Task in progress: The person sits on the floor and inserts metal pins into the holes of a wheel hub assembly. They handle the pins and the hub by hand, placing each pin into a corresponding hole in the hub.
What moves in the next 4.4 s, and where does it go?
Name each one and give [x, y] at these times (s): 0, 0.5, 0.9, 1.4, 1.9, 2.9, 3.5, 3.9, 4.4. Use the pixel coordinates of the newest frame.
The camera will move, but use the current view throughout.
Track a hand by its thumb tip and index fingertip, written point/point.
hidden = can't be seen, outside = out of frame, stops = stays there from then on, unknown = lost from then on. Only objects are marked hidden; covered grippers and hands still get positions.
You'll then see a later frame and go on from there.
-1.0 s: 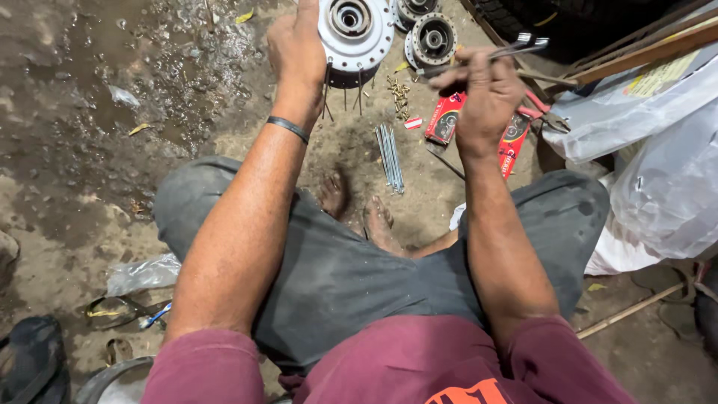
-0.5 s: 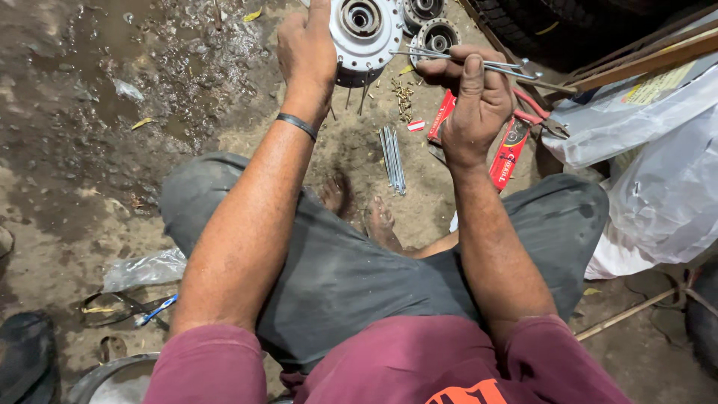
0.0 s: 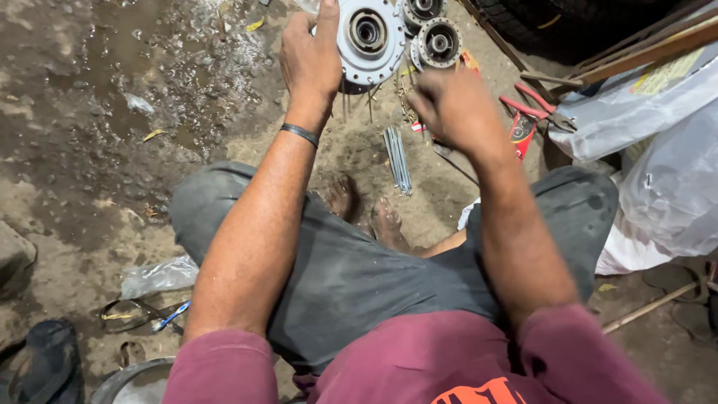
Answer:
silver wheel hub with inserted spokes: [366, 40] [378, 43] [385, 59] [387, 64] [383, 59] [373, 51] [378, 54] [378, 55] [373, 62]
bunch of metal spokes: [450, 124] [427, 177] stops
left hand: [329, 2]/[323, 30] outside/[339, 16] [360, 10]/[352, 36] [369, 18]/[358, 35] [359, 15]/[355, 39] [343, 5]/[355, 30] [348, 7]/[358, 32] [346, 9]/[354, 37] [342, 13]/[333, 41]
right hand: [408, 104]/[423, 104] [414, 94]/[420, 75] [399, 106]/[395, 89] [416, 82]/[411, 103] [391, 95]/[393, 118] [390, 95]/[387, 97] [392, 119]/[375, 94] [391, 110]/[366, 103] [360, 147]/[351, 147]

